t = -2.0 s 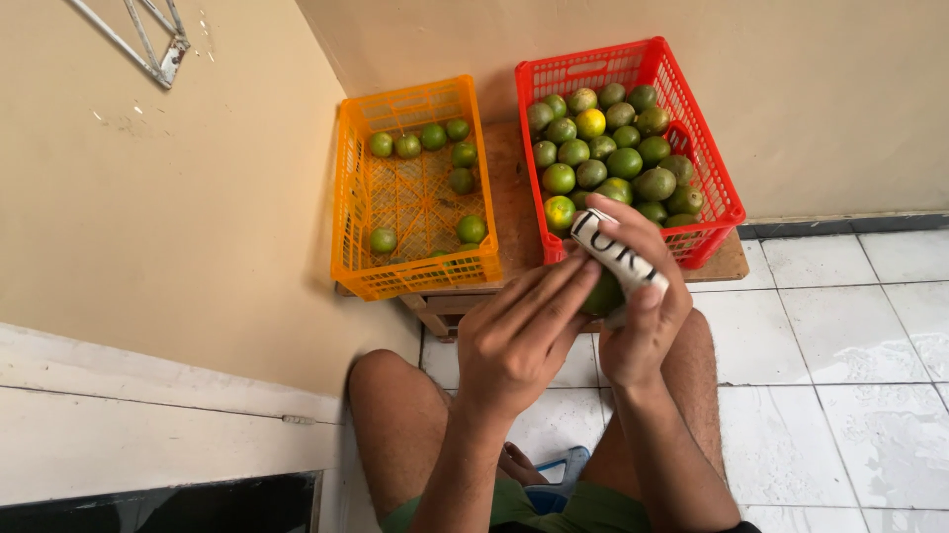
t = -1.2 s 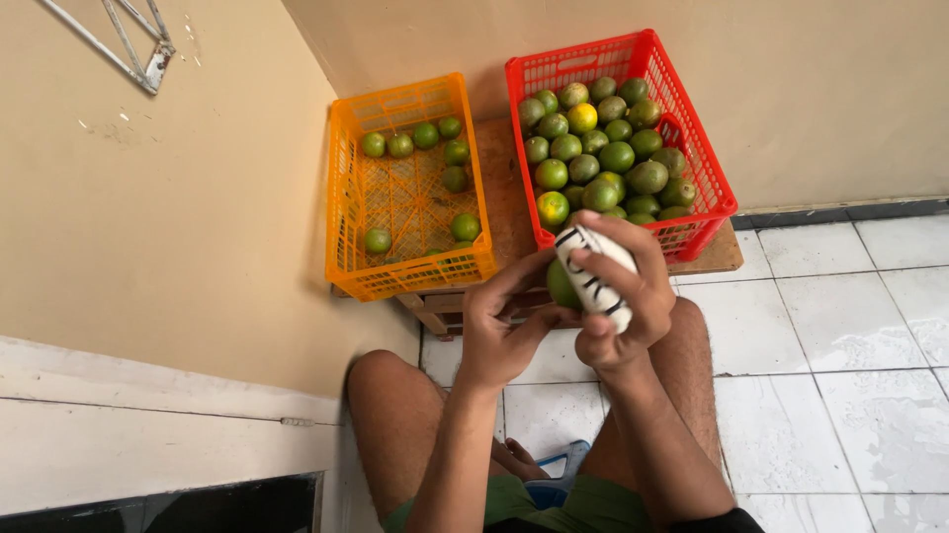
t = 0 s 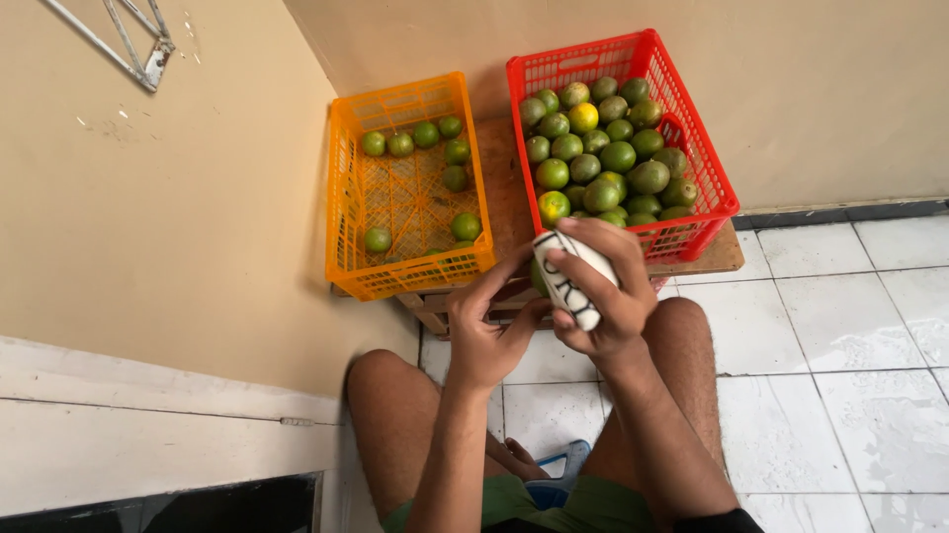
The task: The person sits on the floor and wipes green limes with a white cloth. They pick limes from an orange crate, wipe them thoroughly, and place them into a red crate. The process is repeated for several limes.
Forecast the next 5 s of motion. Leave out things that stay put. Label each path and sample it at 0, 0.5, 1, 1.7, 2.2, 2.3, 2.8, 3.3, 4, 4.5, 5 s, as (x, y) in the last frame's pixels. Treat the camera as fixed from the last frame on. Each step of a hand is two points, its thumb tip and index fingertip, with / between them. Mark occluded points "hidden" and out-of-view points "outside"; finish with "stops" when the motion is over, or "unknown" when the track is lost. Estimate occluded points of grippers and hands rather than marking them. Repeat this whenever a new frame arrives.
left hand: (558, 296)/(538, 247) (556, 293)/(536, 240) (575, 305)/(551, 248) (564, 312)/(542, 259) (572, 321)/(547, 264) (572, 319)/(546, 258) (577, 330)/(550, 264) (568, 328)/(546, 265) (556, 284)/(530, 233) (553, 284)/(532, 231) (551, 288)/(525, 238)
right hand: (549, 322)/(549, 256) (559, 322)/(568, 255) (610, 307)/(595, 232) (564, 321)/(566, 254) (598, 315)/(574, 247) (645, 297)/(602, 236) (629, 327)/(615, 248) (623, 332)/(616, 255) (582, 245)/(557, 198) (560, 262)/(551, 219) (554, 295)/(549, 241)

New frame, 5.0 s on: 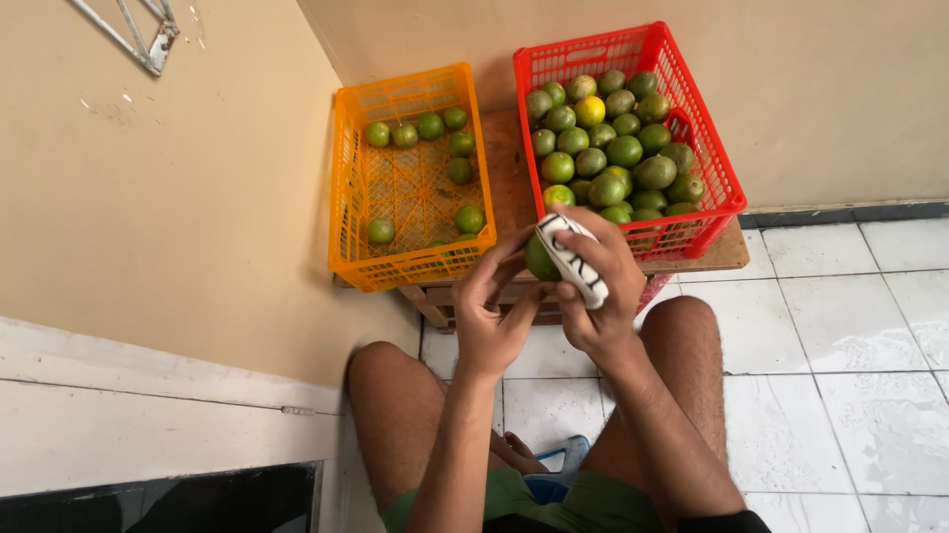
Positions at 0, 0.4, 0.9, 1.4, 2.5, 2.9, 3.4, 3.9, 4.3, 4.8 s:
left hand: (557, 280)/(532, 228) (544, 275)/(511, 226) (545, 268)/(512, 222) (507, 279)/(513, 207) (586, 331)/(572, 242) (559, 301)/(559, 240) (571, 307)/(561, 249) (566, 295)/(569, 253) (510, 270)/(492, 213) (492, 270)/(501, 212)
right hand: (561, 286)/(557, 231) (591, 251)/(565, 210) (536, 256)/(562, 188) (573, 279)/(528, 215) (545, 327)/(548, 235) (547, 296)/(557, 236) (542, 300)/(550, 236) (539, 284)/(549, 238) (542, 283)/(565, 218) (536, 273)/(567, 197)

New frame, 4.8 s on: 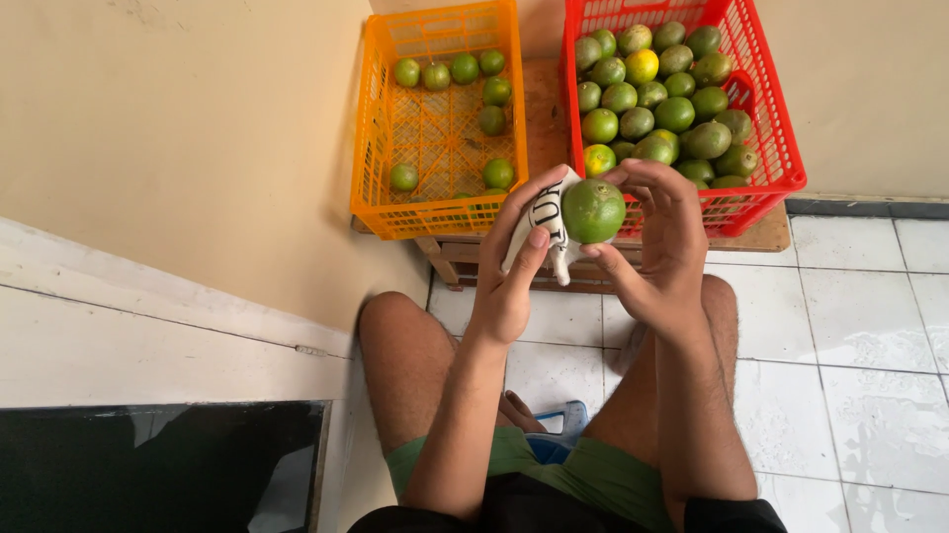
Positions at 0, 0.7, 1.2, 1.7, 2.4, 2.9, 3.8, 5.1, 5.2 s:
left hand: (540, 228)/(555, 166) (528, 217)/(564, 178) (522, 215)/(515, 175) (593, 234)/(553, 169) (575, 238)/(548, 186) (588, 240)/(553, 182) (602, 240)/(565, 186) (596, 252)/(604, 205) (594, 251)/(601, 204)
right hand: (584, 236)/(631, 155) (546, 254)/(556, 186) (547, 239)/(567, 174) (564, 231)/(591, 164) (564, 251)/(566, 194) (595, 246)/(597, 181) (675, 236)/(610, 166) (670, 203)/(620, 162) (666, 203)/(614, 162)

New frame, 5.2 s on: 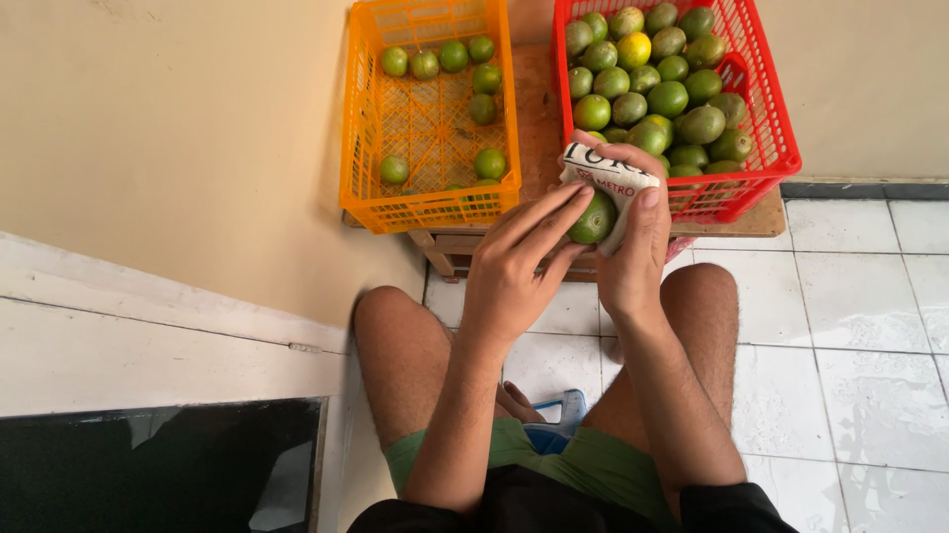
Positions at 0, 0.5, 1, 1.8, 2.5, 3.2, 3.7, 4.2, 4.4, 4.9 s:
left hand: (587, 241)/(593, 193) (585, 235)/(590, 183) (582, 231)/(577, 186) (578, 226)/(578, 210) (628, 268)/(611, 233) (630, 275)/(613, 225) (589, 279)/(583, 244) (595, 305)/(590, 270) (591, 301)/(571, 255) (592, 288)/(594, 263)
right hand: (659, 190)/(605, 149) (644, 188)/(592, 151) (626, 190)/(576, 151) (628, 236)/(592, 170) (684, 227)/(627, 188) (669, 268)/(652, 212) (592, 351)/(590, 282) (655, 251)/(609, 213) (577, 340)/(573, 270) (614, 305)/(606, 233)

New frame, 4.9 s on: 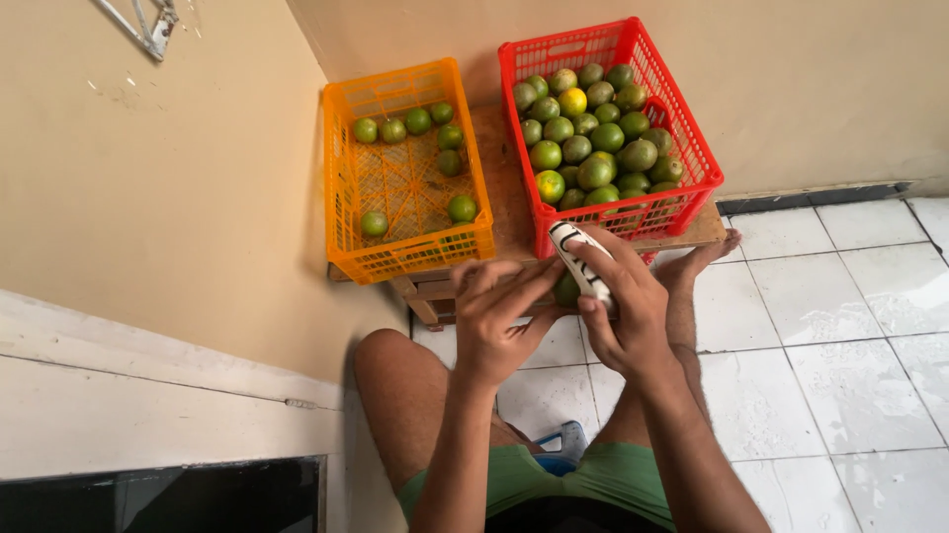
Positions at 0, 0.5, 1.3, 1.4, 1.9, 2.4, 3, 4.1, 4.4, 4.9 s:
left hand: (567, 291)/(565, 266) (583, 290)/(586, 265) (568, 292)/(554, 259) (570, 293)/(549, 254) (587, 292)/(583, 257) (557, 275)/(578, 297) (585, 291)/(571, 247) (590, 296)/(604, 281) (601, 299)/(574, 254) (597, 292)/(573, 241)
right hand: (586, 297)/(570, 240) (613, 248)/(578, 242) (580, 288)/(552, 247) (595, 255)/(561, 231) (627, 253)/(592, 224) (564, 321)/(559, 284) (586, 298)/(587, 245) (625, 262)/(592, 242) (614, 293)/(596, 239) (649, 298)/(620, 237)

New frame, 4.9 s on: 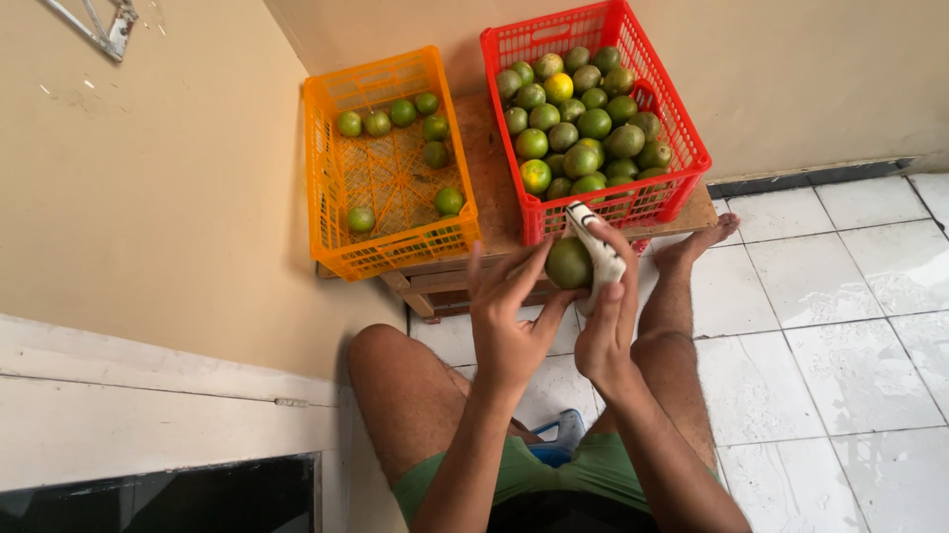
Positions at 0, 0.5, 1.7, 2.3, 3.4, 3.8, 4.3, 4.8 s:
left hand: (578, 285)/(550, 234) (561, 295)/(550, 261) (561, 270)/(548, 229) (624, 183)/(632, 143) (391, 221)/(377, 207) (366, 220)/(391, 199) (388, 227)/(390, 238) (387, 233)/(381, 242)
right hand: (627, 291)/(599, 228) (553, 304)/(538, 265) (582, 240)/(560, 231) (733, 212)/(719, 195) (615, 207)/(635, 191) (615, 210)/(651, 206) (606, 207)/(622, 189) (599, 206)/(614, 193)

